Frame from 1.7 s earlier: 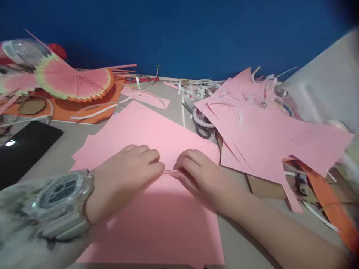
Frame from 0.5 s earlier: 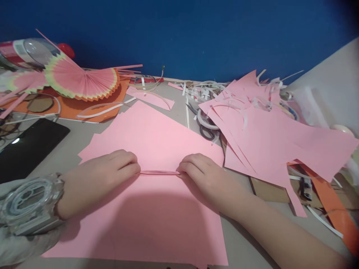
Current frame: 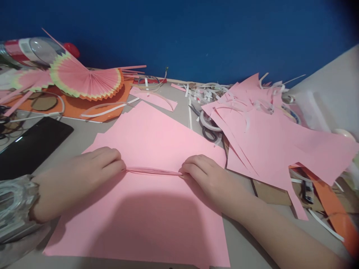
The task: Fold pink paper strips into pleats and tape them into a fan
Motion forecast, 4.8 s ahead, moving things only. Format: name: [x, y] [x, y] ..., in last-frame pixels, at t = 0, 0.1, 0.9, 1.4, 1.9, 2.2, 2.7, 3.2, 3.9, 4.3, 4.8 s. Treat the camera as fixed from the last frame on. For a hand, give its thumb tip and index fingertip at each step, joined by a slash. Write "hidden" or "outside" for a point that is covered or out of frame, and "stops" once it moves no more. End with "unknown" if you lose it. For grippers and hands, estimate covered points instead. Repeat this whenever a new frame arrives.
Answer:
pleated pink paper strip with orange and yellow ends: [157, 172] [157, 172] [154, 171] [153, 171] [153, 171] [153, 173] [158, 175] [174, 172] [175, 170] [183, 175] [183, 174]
right hand: [185, 175]/[182, 173] [186, 175]/[181, 173] [186, 174]/[182, 174] [194, 175]/[184, 177] [198, 174]/[187, 177] [198, 184]/[186, 178] [177, 169]/[181, 174] [194, 166]/[189, 154] [192, 151]/[192, 132] [182, 173]/[169, 172] [199, 150]/[193, 157]

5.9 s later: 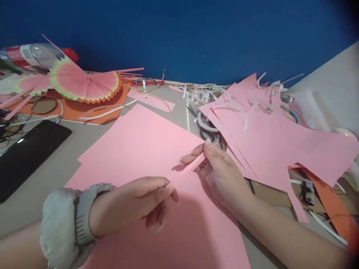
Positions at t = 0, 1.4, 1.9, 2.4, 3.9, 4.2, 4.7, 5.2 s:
pleated pink paper strip with orange and yellow ends: [181, 176] [185, 176] [186, 172] [174, 182] [181, 188] [196, 185] hidden [191, 180]
left hand: [173, 185]/[177, 205] [171, 184]/[189, 199] [168, 184]/[187, 191] [173, 178]/[182, 201] [180, 210]/[174, 215] [193, 201]/[202, 215] unknown
right hand: [206, 142]/[194, 154] [216, 135]/[206, 146] [222, 134]/[205, 140] [195, 151]/[191, 157] [178, 198]/[192, 197] [186, 193]/[183, 184] unknown

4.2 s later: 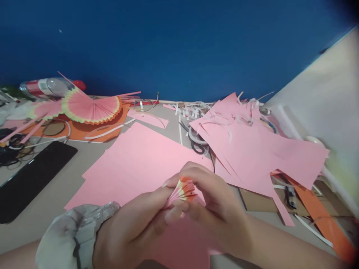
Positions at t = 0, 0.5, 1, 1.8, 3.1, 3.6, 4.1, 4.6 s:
pleated pink paper strip with orange and yellow ends: [181, 193] [169, 184] [170, 188] [171, 177] [171, 153] [172, 157] [169, 168] [171, 160]
left hand: [179, 206]/[188, 218] [186, 184]/[183, 180] [170, 182]/[182, 179] [168, 177]/[181, 171] [172, 160]/[185, 139] [169, 160]/[185, 145] [167, 164]/[184, 148] [167, 153]/[193, 142]
right hand: [172, 200]/[169, 192] [165, 177]/[149, 176] [158, 191]/[151, 174] [172, 180]/[164, 189] [179, 154]/[169, 156] [175, 157]/[171, 163] [181, 168]/[173, 173] [180, 160]/[170, 162]

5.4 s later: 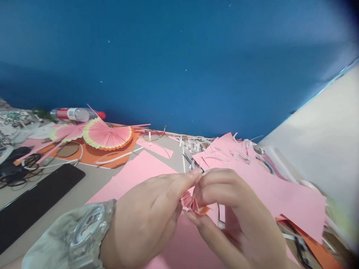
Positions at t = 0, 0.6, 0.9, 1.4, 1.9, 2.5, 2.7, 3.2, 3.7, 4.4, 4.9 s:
pleated pink paper strip with orange and yellow ends: [191, 202] [191, 202] [192, 196] [191, 197] [190, 199] [192, 200] [191, 201] [192, 201] [197, 207] stops
left hand: [174, 203]/[203, 176] [176, 198]/[203, 176] [177, 193]/[191, 172] [176, 193]/[193, 178] [176, 195]/[196, 182] [181, 199]/[190, 186] [182, 200]/[192, 188] [178, 203]/[195, 190] [186, 204]/[199, 211] [186, 201]/[198, 214] [182, 202]/[194, 218]
right hand: [197, 203]/[195, 203] [201, 204]/[196, 199] [203, 203]/[202, 203] [198, 201]/[192, 200] [200, 205]/[190, 204] [196, 202]/[194, 205] [197, 204]/[195, 207] [194, 203]/[194, 207] [196, 210]/[203, 218] [199, 208]/[204, 217] [193, 217]/[202, 223]

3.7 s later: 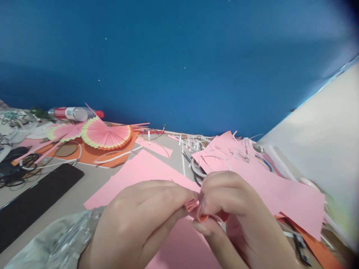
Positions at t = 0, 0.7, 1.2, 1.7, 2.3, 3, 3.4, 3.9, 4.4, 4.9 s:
pleated pink paper strip with orange and yellow ends: [194, 206] [194, 205] [193, 207] [194, 207] [193, 205] [188, 203] [177, 215] [185, 225] [187, 221] [190, 212]
left hand: [183, 203]/[196, 211] [184, 200]/[195, 213] [179, 202]/[191, 218] [183, 206]/[190, 223] [184, 207]/[199, 212] [180, 200]/[195, 210] [169, 198]/[196, 181] [176, 205]/[207, 187] [174, 196]/[206, 184] [181, 199]/[209, 188]
right hand: [193, 210]/[200, 217] [196, 207]/[200, 217] [190, 216]/[199, 223] [191, 210]/[199, 220] [190, 209]/[200, 217] [185, 206]/[190, 205] [188, 206]/[193, 206] [179, 208]/[174, 206] [177, 201]/[183, 213] [180, 204]/[166, 199]

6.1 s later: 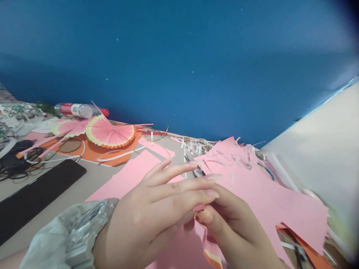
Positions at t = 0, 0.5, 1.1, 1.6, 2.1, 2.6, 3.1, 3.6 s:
pleated pink paper strip with orange and yellow ends: [202, 224] [202, 218] [184, 234] [188, 227] [188, 213] [186, 220] [183, 214] [184, 221]
left hand: [178, 205]/[213, 197] [185, 203]/[217, 191] [186, 204]/[165, 221] [182, 199]/[164, 217] [178, 197]/[162, 211] [180, 203]/[160, 214] [176, 199]/[156, 211] [177, 206]/[155, 220]
right hand: [193, 200]/[190, 214] [193, 196]/[185, 205] [178, 209]/[192, 231] [188, 202]/[200, 224] [195, 203]/[208, 225] [191, 203]/[208, 227] [199, 208]/[205, 226] [193, 209]/[207, 233]

